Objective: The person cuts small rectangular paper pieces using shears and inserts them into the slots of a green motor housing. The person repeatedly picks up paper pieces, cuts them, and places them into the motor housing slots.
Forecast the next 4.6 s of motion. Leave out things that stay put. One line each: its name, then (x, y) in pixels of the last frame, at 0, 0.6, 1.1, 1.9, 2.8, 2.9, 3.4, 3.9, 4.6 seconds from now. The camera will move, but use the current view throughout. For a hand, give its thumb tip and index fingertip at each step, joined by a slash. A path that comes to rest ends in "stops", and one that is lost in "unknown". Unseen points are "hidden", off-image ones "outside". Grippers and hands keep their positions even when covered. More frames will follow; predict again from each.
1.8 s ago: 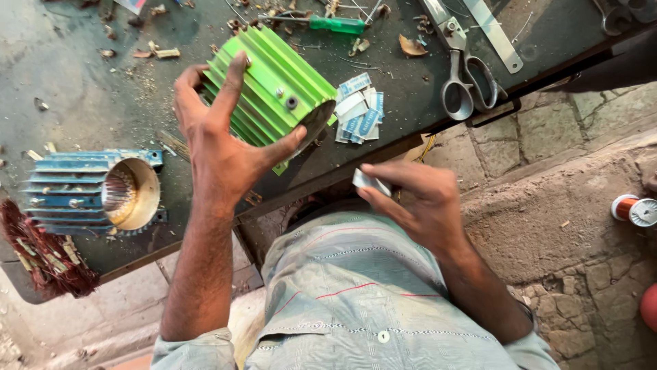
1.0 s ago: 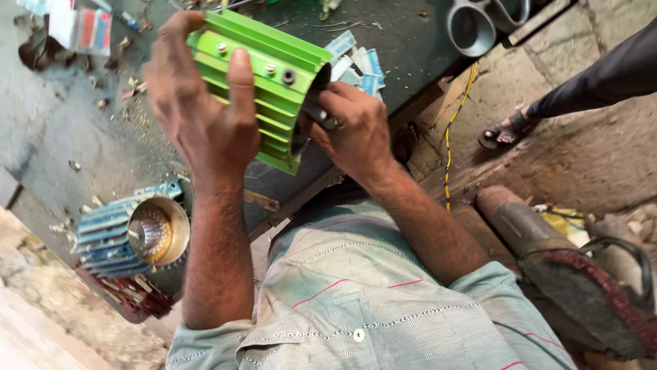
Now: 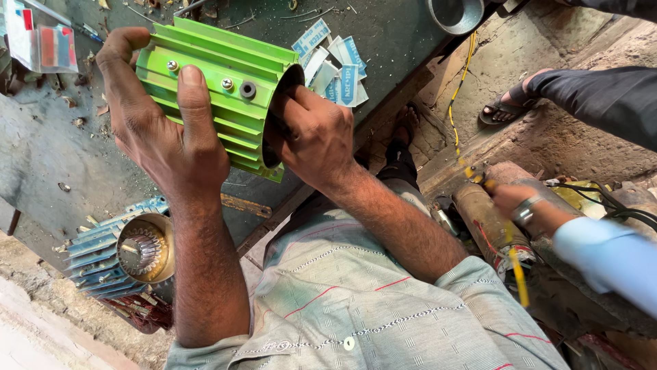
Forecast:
green finned motor housing: (216, 99) (218, 95) (217, 97) (209, 96) (201, 102) (199, 102) (191, 106) (193, 110) (192, 160)
left hand: (186, 80)/(149, 43) (189, 80)/(153, 45) (188, 81)/(152, 46) (185, 84)/(143, 47) (172, 92)/(137, 62) (172, 93)/(137, 62) (167, 98)/(132, 68) (169, 101)/(131, 72) (178, 158)/(133, 139)
right hand: (260, 117)/(275, 107) (262, 122)/(268, 104) (268, 114)/(282, 104) (270, 128)/(273, 111) (260, 122)/(266, 117) (261, 125)/(270, 120) (262, 122)/(270, 119) (261, 121)/(269, 115) (237, 206)/(230, 164)

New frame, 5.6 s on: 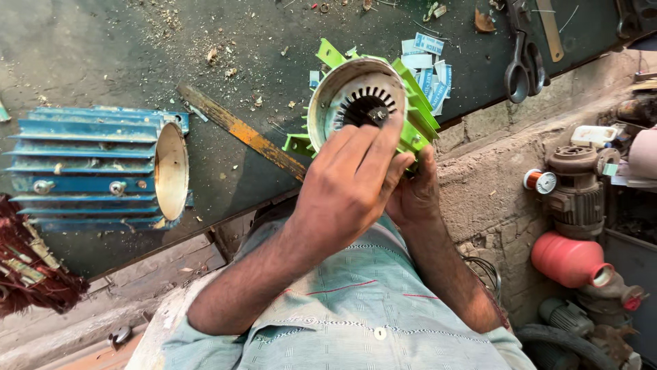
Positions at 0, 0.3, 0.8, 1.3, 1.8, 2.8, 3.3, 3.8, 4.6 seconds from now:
green finned motor housing: (370, 113) (379, 118) (363, 112) (367, 112) (363, 110) (362, 106) (363, 109) (373, 115) (393, 122)
left hand: (406, 160)/(396, 118) (335, 113)/(338, 90) (326, 120)/(338, 88) (329, 117)/(337, 89) (349, 102)/(335, 90) (326, 109)/(328, 97) (328, 128)/(329, 116) (336, 135)/(342, 122) (359, 150)/(366, 135)
right hand: (432, 149)/(395, 123) (440, 152)/(398, 119) (439, 152)/(399, 117) (440, 158)/(399, 121) (432, 150)/(393, 117) (438, 150)/(397, 113) (443, 160)/(399, 121) (434, 147)/(399, 113) (437, 161)/(409, 127)

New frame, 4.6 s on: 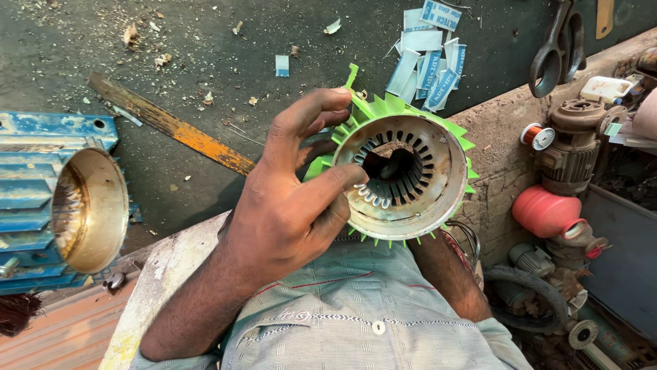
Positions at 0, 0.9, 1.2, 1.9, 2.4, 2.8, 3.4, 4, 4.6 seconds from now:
green finned motor housing: (396, 170) (389, 170) (358, 137) (292, 128) stops
small insulation paper piece: hidden hidden hidden (467, 116) (433, 100) (470, 169) (485, 220) (488, 250) (430, 323)
left hand: (350, 190)/(359, 176) (342, 191)/(362, 170) (389, 205)/(368, 142) (278, 144)/(266, 116) (405, 216)/(403, 190) (430, 180)/(418, 166) (442, 206)/(433, 203) (455, 247)/(451, 228) (379, 295)/(389, 295)
right hand: (432, 178)/(399, 130) (420, 177)/(397, 136) (401, 168)/(372, 140) (445, 166)/(435, 148) (415, 110)/(437, 86) (469, 173)/(469, 163) (479, 220)/(491, 210) (455, 240)/(469, 224) (383, 302)/(395, 280)

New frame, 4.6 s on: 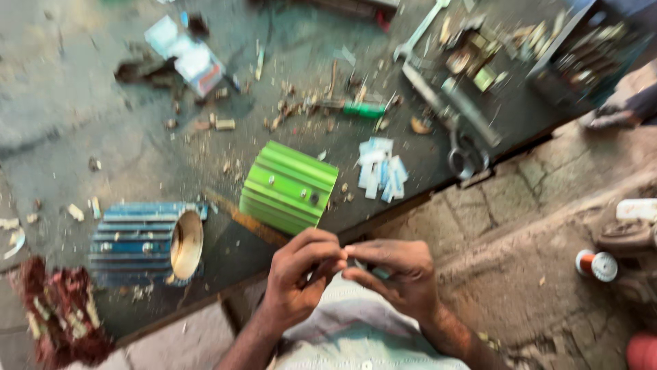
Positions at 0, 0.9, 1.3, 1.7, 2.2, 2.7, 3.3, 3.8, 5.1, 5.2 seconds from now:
green finned motor housing: (288, 189) (305, 175) (309, 166) stops
small insulation paper piece: (361, 266) (348, 193) (332, 180) hidden hidden hidden hidden hidden hidden hidden
left hand: (341, 260)/(340, 253) (324, 155)/(325, 144) (335, 140)/(334, 137) (334, 143)/(335, 136) (336, 145)/(333, 136) (330, 148)/(329, 139) (328, 147)/(326, 136) (324, 146)/(322, 138) stops
right hand: (349, 272)/(350, 251) (333, 197)/(339, 184) (318, 177)/(326, 172) (315, 177)/(323, 170) (310, 180)/(317, 172) (320, 184)/(327, 172) (310, 179)/(317, 172) (314, 179)/(320, 172) (310, 177)/(315, 167) (308, 176)/(314, 167)

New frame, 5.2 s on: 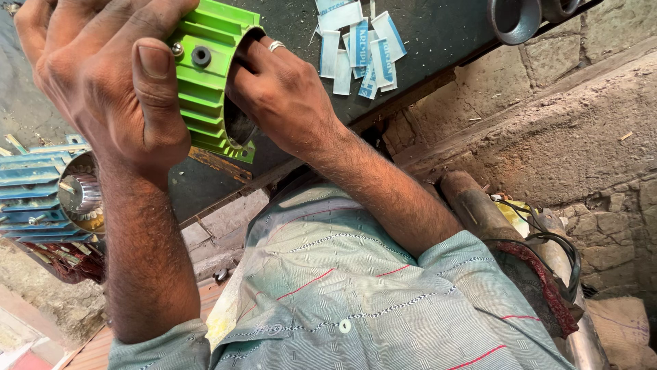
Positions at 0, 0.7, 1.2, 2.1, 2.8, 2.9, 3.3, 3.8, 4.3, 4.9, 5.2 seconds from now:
green finned motor housing: (191, 72) (204, 92) (192, 111) (235, 102) (143, 130) (137, 130) (145, 129) (132, 122) stops
small insulation paper piece: hidden hidden hidden hidden hidden (375, 83) (386, 64) (342, 105) (306, 211) (285, 219) (299, 236)
left hand: (131, 67)/(185, 21) (181, 120)/(187, 42) (304, 184)/(240, 78) (385, 205)/(268, 100) (154, 151)/(176, 90) (149, 161)/(171, 98) (143, 151)/(169, 96) (261, 177)/(247, 129) (282, 237)/(275, 205) (268, 222)/(271, 216) (271, 271)/(273, 236)
right hand: (226, 83)/(228, 66) (259, 137)/(254, 111) (236, 152)/(270, 81) (310, 101)/(291, 65) (328, 119)/(321, 95) (369, 79)/(391, 57) (380, 80)/(404, 47) (356, 126)/(348, 128) (332, 206)/(315, 187) (300, 227)/(278, 212) (308, 241)/(306, 214)

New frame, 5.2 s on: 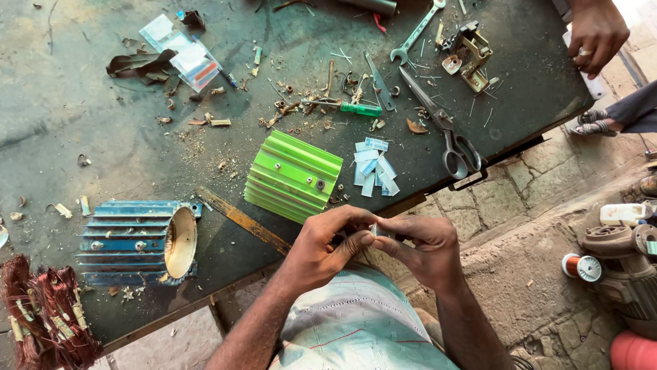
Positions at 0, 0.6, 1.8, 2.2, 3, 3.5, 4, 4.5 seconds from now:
green finned motor housing: (294, 178) (294, 178) (294, 178) (300, 167) (302, 153) (305, 153) (304, 150) (321, 164)
small insulation paper piece: (379, 230) (379, 236) (375, 211) (340, 185) (310, 170) hidden hidden hidden
left hand: (373, 238)/(374, 220) (373, 241)/(375, 228) (316, 192)/(307, 164) (313, 148)/(305, 137) (316, 114)/(308, 125) (319, 114)/(310, 124) (323, 109)/(307, 123) (336, 121)/(332, 122)
right hand: (376, 244)/(378, 224) (385, 247)/(385, 232) (373, 216)/(377, 199) (335, 191)/(337, 175) (304, 164)/(311, 161) (304, 169)/(308, 163) (310, 160)/(313, 161) (320, 182)/(314, 170)

